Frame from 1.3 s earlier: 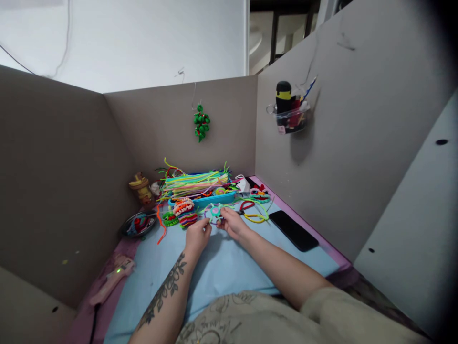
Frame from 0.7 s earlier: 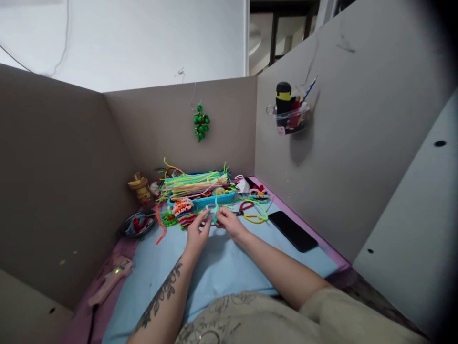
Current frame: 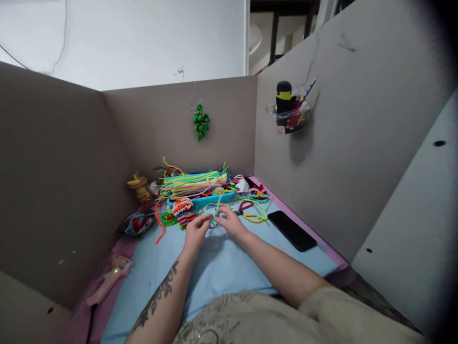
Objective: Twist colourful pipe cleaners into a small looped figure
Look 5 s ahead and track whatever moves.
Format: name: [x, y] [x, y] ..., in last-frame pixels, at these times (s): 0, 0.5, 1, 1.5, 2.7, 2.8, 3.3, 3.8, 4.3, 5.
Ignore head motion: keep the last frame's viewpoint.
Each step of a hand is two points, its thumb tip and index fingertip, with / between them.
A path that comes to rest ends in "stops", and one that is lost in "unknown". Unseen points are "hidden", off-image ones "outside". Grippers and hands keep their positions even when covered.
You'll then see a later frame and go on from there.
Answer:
left hand: [211, 221]/[212, 216] [213, 222]/[209, 210] [212, 222]/[208, 211] [214, 224]/[211, 213] [212, 222]/[209, 212] [211, 221]/[208, 211] [208, 218]/[203, 209] [207, 217]/[202, 208] [212, 221]/[207, 211] [213, 223]/[210, 212]
right hand: [215, 218]/[215, 217] [216, 218]/[218, 219] [215, 216]/[218, 221] [224, 213]/[217, 211] [218, 220]/[219, 221] [217, 222]/[217, 220] [213, 224]/[215, 218] [214, 221]/[213, 224] stops

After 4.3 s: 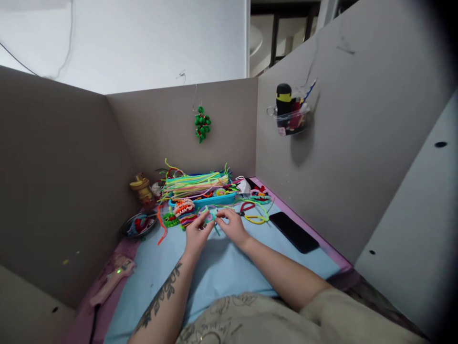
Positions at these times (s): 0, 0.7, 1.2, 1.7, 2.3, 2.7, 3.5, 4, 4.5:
teal and purple looped pipe cleaner figure: [213, 218] [213, 219] [211, 218] [203, 215] [211, 220] [209, 215] [214, 223] [215, 215] [213, 218]
left hand: [213, 222]/[208, 212] [214, 224]/[212, 214] [215, 224]/[212, 214] [205, 216]/[195, 206] [211, 220]/[205, 211] [206, 217]/[199, 209] [217, 226]/[212, 212] [208, 219]/[206, 213] [214, 223]/[210, 217]
right hand: [217, 218]/[215, 217] [217, 219]/[216, 223] [216, 219]/[218, 223] [213, 225]/[212, 223] [221, 215]/[219, 218] [215, 218]/[215, 217] [216, 219]/[220, 225] [221, 210]/[222, 217] [217, 215]/[218, 221]

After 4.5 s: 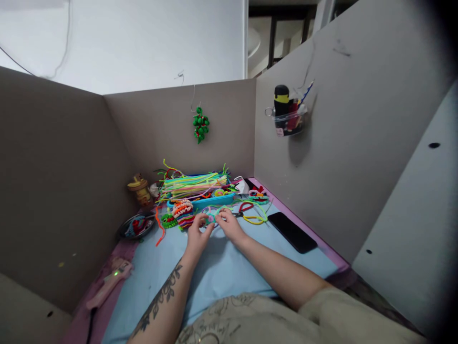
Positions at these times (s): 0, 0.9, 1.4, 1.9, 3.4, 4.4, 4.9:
right hand: [215, 216]/[217, 222] [220, 215]/[216, 214] [218, 217]/[217, 216] [217, 222]/[218, 222] [216, 218]/[215, 214] [215, 220]/[218, 225] [211, 229]/[206, 228]

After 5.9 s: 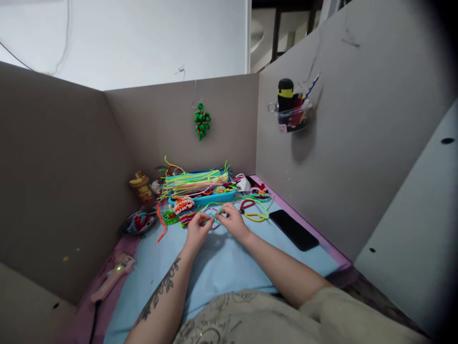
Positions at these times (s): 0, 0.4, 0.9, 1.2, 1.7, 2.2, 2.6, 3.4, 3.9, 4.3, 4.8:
right hand: [216, 215]/[218, 217] [217, 214]/[220, 216] [219, 209]/[222, 217] [221, 209]/[220, 214] [219, 211]/[222, 220] [225, 208]/[222, 203] [224, 209]/[220, 208] [222, 214]/[219, 214] [220, 213]/[218, 213] [219, 212]/[216, 214] [219, 213]/[218, 217]

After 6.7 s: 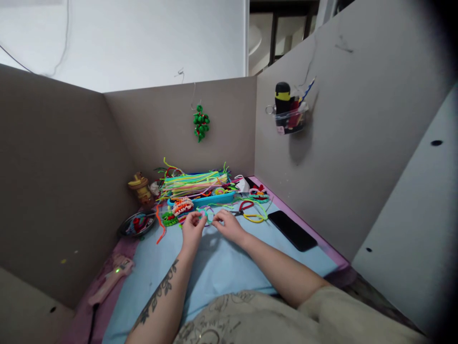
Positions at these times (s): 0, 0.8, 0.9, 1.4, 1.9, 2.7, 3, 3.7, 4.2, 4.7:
left hand: [207, 217]/[202, 215] [211, 219]/[207, 218] [212, 220]/[209, 219] [212, 219]/[204, 220] [215, 222]/[207, 222] [216, 223]/[210, 220] [214, 221]/[208, 219] [214, 221]/[208, 218] [212, 220]/[207, 218] [210, 219]/[205, 217]
right hand: [213, 222]/[213, 224] [216, 221]/[211, 217] [216, 222]/[211, 219] [217, 215]/[217, 218] [218, 215]/[218, 216] [219, 212]/[217, 214] [217, 213]/[216, 216] [218, 213]/[218, 215] [221, 211]/[221, 210] [215, 217]/[210, 214]

